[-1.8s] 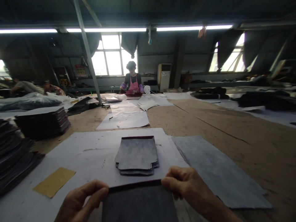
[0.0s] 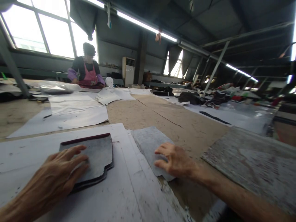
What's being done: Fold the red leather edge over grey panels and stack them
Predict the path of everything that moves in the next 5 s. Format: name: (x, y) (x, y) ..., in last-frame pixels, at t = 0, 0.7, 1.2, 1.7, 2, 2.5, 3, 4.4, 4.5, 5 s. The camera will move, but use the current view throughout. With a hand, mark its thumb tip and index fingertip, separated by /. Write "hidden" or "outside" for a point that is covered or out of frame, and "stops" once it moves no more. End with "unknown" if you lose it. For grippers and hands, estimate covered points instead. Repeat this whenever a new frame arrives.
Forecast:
grey panel with red leather backing: (154, 148) (161, 148) (172, 154) (197, 169) outside outside outside outside outside outside
left hand: (87, 167)/(89, 160) (147, 173)/(153, 164) (151, 171)/(153, 162) (142, 156)/(147, 163) (109, 218)/(114, 204) outside outside/(55, 209) outside/(95, 214) outside/(96, 214) outside/(96, 217)
right hand: (157, 159)/(156, 156) (163, 161)/(161, 164) unknown

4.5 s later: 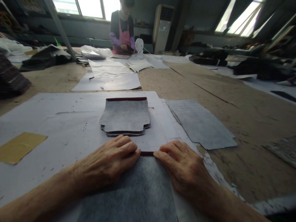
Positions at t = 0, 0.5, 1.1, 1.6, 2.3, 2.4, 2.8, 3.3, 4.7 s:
grey panel with red leather backing: (134, 191) (131, 198) (128, 197) (120, 202) (106, 202) (102, 200) (92, 193) (88, 190) (90, 184)
left hand: (131, 158)/(142, 157) (130, 158)/(141, 159) (133, 160)/(140, 159) (134, 161)/(138, 161) (107, 153)/(124, 154) (109, 155)/(124, 154) (110, 157)/(121, 158) (94, 156)/(109, 159) (88, 159)/(92, 167)
right hand: (164, 158)/(154, 157) (165, 156)/(163, 146) (164, 167)/(151, 156) (153, 162)/(141, 156) (148, 163)/(135, 157) (148, 164)/(135, 159) (126, 160)/(120, 158) (127, 160)/(116, 152) (121, 158)/(99, 152)

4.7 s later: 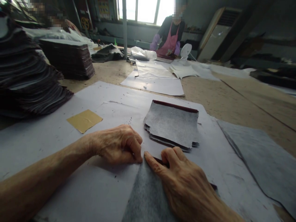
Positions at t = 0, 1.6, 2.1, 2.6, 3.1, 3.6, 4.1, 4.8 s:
grey panel with red leather backing: (156, 197) (182, 183) (188, 145) (176, 126) stops
grey panel with red leather backing: (264, 163) (264, 163) (264, 163) (264, 163) (264, 163) (264, 163) (264, 163) (275, 168)
left hand: (135, 157)/(138, 168) (153, 149)/(157, 149) (163, 106)/(157, 112) (164, 107)/(167, 103) (177, 130)/(179, 124) (222, 175)/(238, 177) (264, 190)/(270, 198) (263, 186)/(280, 188)
right hand: (165, 171)/(145, 154) (199, 170)/(206, 183) (213, 120)/(212, 126) (191, 111)/(194, 111) (242, 144)/(246, 146) (271, 195)/(262, 194) (273, 198)/(278, 202) outside

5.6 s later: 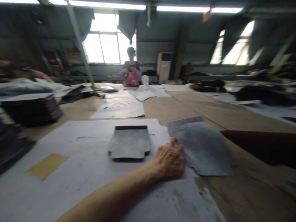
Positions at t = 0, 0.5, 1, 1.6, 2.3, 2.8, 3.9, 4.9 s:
grey panel with red leather backing: hidden hidden (142, 212) outside (114, 212) (117, 208) (117, 211) (103, 205)

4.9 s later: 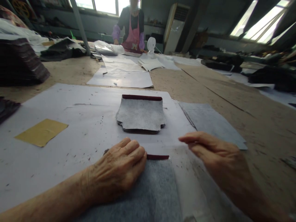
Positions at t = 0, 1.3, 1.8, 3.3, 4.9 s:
grey panel with red leather backing: (141, 192) (118, 186) (114, 188) (110, 190) hidden
left hand: (141, 163)/(149, 160) (116, 156)/(129, 154) (103, 154)/(117, 152) (96, 184)/(111, 167) (71, 175)/(74, 172)

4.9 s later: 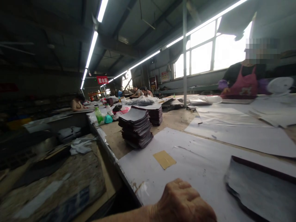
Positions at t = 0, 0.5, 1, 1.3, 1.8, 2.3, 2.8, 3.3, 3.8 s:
grey panel with red leather backing: hidden hidden hidden outside (281, 206) outside (295, 214) stops
left hand: (219, 219)/(207, 216) outside (227, 197)/(228, 204) (242, 159)/(245, 164) (238, 159)/(240, 162) (295, 216)/outside (291, 214)/(290, 206) unknown

